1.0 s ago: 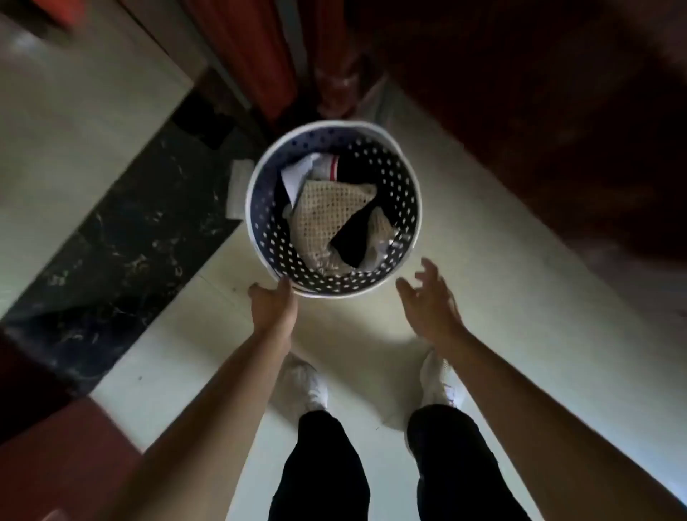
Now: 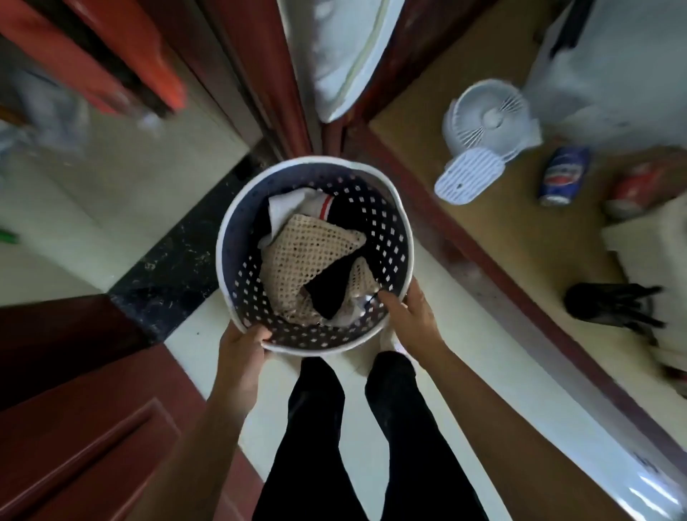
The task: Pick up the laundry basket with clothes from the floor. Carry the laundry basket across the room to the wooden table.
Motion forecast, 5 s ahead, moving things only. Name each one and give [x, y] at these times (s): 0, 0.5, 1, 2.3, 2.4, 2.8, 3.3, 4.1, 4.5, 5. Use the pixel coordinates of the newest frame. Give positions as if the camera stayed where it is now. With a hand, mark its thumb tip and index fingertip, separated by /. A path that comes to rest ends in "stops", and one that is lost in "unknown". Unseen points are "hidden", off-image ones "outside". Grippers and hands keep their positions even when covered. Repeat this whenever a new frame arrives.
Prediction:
round perforated laundry basket with clothes: [316, 257] [370, 231] [570, 507] outside outside hidden outside outside outside outside
left hand: [270, 331]/[272, 313] [185, 348]/[213, 306] [332, 481]/[391, 396] outside outside outside outside outside outside unknown
right hand: [379, 290]/[389, 270] [572, 341]/[551, 242] outside outside outside outside outside outside outside outside

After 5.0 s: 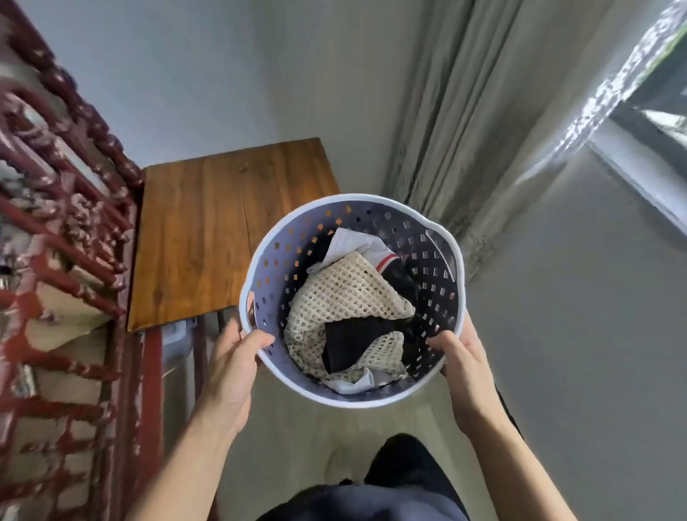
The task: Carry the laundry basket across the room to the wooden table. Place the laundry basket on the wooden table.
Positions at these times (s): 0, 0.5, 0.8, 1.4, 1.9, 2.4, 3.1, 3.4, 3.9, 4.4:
round perforated laundry basket with clothes: [352, 301] [280, 184] [213, 163] [180, 146] [202, 163] [198, 162] [178, 158] [169, 148] [152, 133] [150, 131]
left hand: [275, 336]/[278, 309] [228, 229]/[225, 208] [174, 217]/[162, 198] [140, 178]/[143, 163] [160, 185]/[154, 179] [197, 202]/[161, 208] [138, 193]/[127, 183] [128, 179]/[124, 169] [107, 157]/[105, 165] [152, 156]/[147, 162]
right hand: [433, 346]/[423, 301] [344, 201]/[328, 182] [277, 168]/[259, 154] [231, 165]/[223, 151] [251, 181]/[257, 170] [240, 183]/[251, 176] [221, 166]/[230, 148] [208, 158]/[219, 144] [190, 142]/[205, 130] [188, 139]/[204, 126]

